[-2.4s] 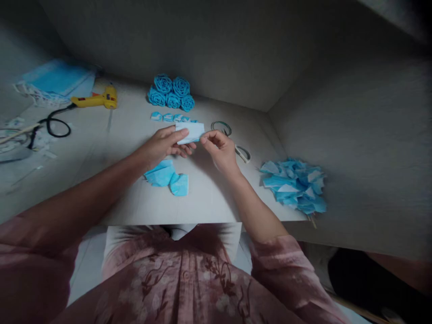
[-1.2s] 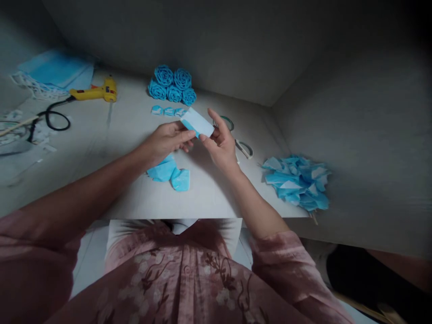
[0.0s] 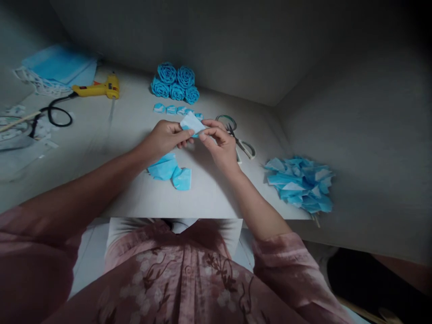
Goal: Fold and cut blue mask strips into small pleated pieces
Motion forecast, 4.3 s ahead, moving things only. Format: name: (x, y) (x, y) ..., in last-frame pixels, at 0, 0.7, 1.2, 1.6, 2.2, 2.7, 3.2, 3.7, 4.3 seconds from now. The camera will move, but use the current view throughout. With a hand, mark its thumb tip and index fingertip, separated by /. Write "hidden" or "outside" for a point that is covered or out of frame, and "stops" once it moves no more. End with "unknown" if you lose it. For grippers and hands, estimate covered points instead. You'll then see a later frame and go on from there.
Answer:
blue and white mask piece: (193, 125) (196, 125) (202, 126) (203, 140) (199, 142) (197, 144) (195, 144) (196, 139) (198, 139)
left hand: (197, 132)/(189, 141) (199, 137)/(191, 141) (199, 130)/(193, 140) (200, 144)/(193, 152) (196, 140)/(193, 148) (197, 138)/(192, 145) (196, 135)/(192, 141) (194, 132)/(192, 139) (198, 137)/(193, 143)
right hand: (198, 134)/(199, 138) (200, 133)/(200, 119) (196, 136)/(198, 127) (197, 135)/(199, 136) (200, 133)/(202, 130) (202, 139)/(198, 139) (199, 138)/(197, 136) (196, 134)/(197, 141) (193, 137)/(200, 144)

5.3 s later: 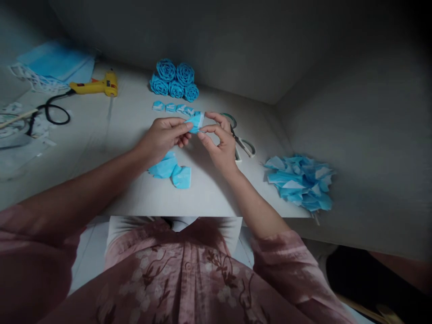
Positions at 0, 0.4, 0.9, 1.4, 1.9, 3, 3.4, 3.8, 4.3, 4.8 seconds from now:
blue and white mask piece: (196, 121) (197, 123) (198, 127) (198, 140) (196, 137) (197, 137) (197, 136) (195, 136) (196, 134) (195, 130)
left hand: (198, 125)/(191, 133) (197, 128)/(191, 136) (198, 135)/(191, 138) (199, 143)/(191, 145) (200, 141)/(192, 143) (201, 141)/(191, 143) (200, 140)/(191, 143) (201, 138)/(192, 141) (201, 134)/(192, 139) (197, 130)/(191, 135)
right hand: (195, 132)/(198, 135) (199, 132)/(200, 126) (196, 134)/(203, 106) (196, 134)/(198, 134) (202, 132)/(194, 132) (195, 133)/(197, 112) (197, 132)/(197, 117) (202, 133)/(196, 133) (205, 134)/(194, 132) (209, 126)/(198, 112)

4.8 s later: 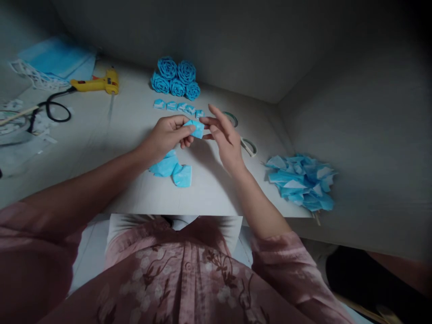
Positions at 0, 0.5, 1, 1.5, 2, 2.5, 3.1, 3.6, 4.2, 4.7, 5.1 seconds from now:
blue and white mask piece: (196, 129) (198, 130) (197, 131) (189, 119) (189, 116) (187, 113) (183, 133) (183, 135) (181, 136) (184, 136) (187, 142)
small white tape strip: hidden hidden hidden hidden hidden hidden hidden (192, 125) (188, 131) (184, 136) (187, 147)
left hand: (198, 129)/(192, 134) (197, 129)/(193, 136) (197, 134)/(191, 135) (187, 122)/(184, 126) (186, 119)/(183, 123) (185, 114)/(183, 119) (184, 136)/(177, 138) (185, 139)/(176, 139) (185, 139)/(178, 140) (185, 139)/(178, 141) (189, 143)/(183, 145)
right hand: (210, 124)/(200, 110) (202, 127)/(197, 117) (198, 130)/(197, 118) (259, 103)/(255, 97) (234, 135)/(232, 132) (235, 131)/(231, 133) (243, 129)/(236, 129) (196, 129)/(190, 127) (190, 136)/(185, 138) (194, 138)/(186, 128) (186, 140)/(183, 123)

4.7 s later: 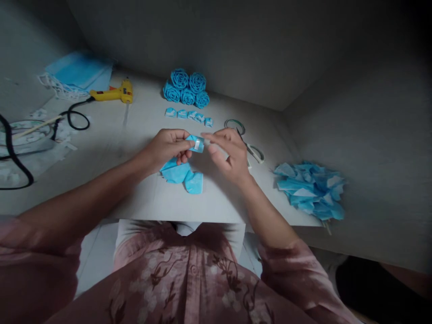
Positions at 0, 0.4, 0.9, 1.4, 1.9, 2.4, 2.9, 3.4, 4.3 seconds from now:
small white tape strip: (197, 144) (199, 155) (197, 147) (198, 146) (198, 145) (197, 145) (197, 146) (199, 148) (199, 150)
small white tape strip: hidden hidden hidden hidden hidden hidden hidden (224, 127) (206, 141)
left hand: (197, 147)/(191, 149) (201, 152)/(195, 153) (199, 146)/(191, 147) (198, 150)/(193, 150) (199, 144)/(193, 145) (198, 144)/(195, 146) (199, 143)/(193, 150) (204, 145)/(199, 150) (204, 147)/(199, 152)
right hand: (208, 148)/(200, 137) (199, 149)/(196, 131) (201, 144)/(197, 127) (195, 146)/(194, 129) (243, 129)/(238, 128) (238, 131)/(233, 131) (239, 130)/(236, 131) (226, 127)/(221, 132) (211, 144)/(204, 146)

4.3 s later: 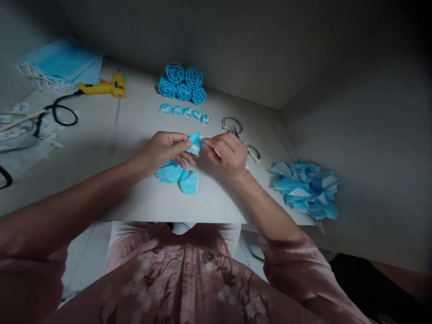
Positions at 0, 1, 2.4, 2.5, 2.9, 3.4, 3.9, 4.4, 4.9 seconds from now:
blue and white mask piece: (194, 143) (195, 142) (192, 143) (192, 143) (197, 143) (197, 141) (198, 139) (218, 124) (213, 123)
small white tape strip: (202, 140) (199, 140) (195, 143) (195, 145) (199, 143) (200, 141) (202, 138) hidden hidden
left hand: (200, 146)/(195, 151) (196, 144)/(193, 150) (192, 147)/(186, 149) (192, 148)/(186, 149) (193, 144)/(190, 149) (189, 143)/(186, 144) (186, 139)/(186, 142) (164, 123)/(170, 122) (162, 121)/(169, 120)
right hand: (207, 143)/(200, 145) (212, 138)/(203, 126) (203, 139)/(199, 142) (200, 141)/(198, 144) (203, 138)/(203, 145) (194, 144)/(195, 118) (201, 142)/(197, 122) (222, 127)/(220, 112) (223, 118)/(218, 108)

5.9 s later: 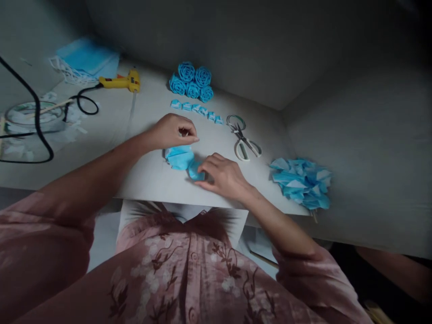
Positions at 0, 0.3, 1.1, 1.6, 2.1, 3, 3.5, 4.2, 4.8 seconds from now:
blue and white mask piece: (196, 171) (198, 165) (204, 127) (200, 134) (204, 137) (203, 139) (203, 137) (207, 132) (205, 135)
left hand: (196, 140)/(192, 141) (191, 164)/(190, 160) (199, 122)/(199, 115) (203, 130)/(195, 133) (200, 138)/(191, 141) (205, 131)/(192, 140) (204, 145)/(198, 148) (194, 131)/(192, 139) (203, 135)/(199, 139)
right hand: (193, 180)/(199, 174) (201, 173)/(202, 175) (214, 124)/(213, 134) (209, 135)/(207, 116) (207, 133)/(207, 119) (206, 133)/(204, 125) stops

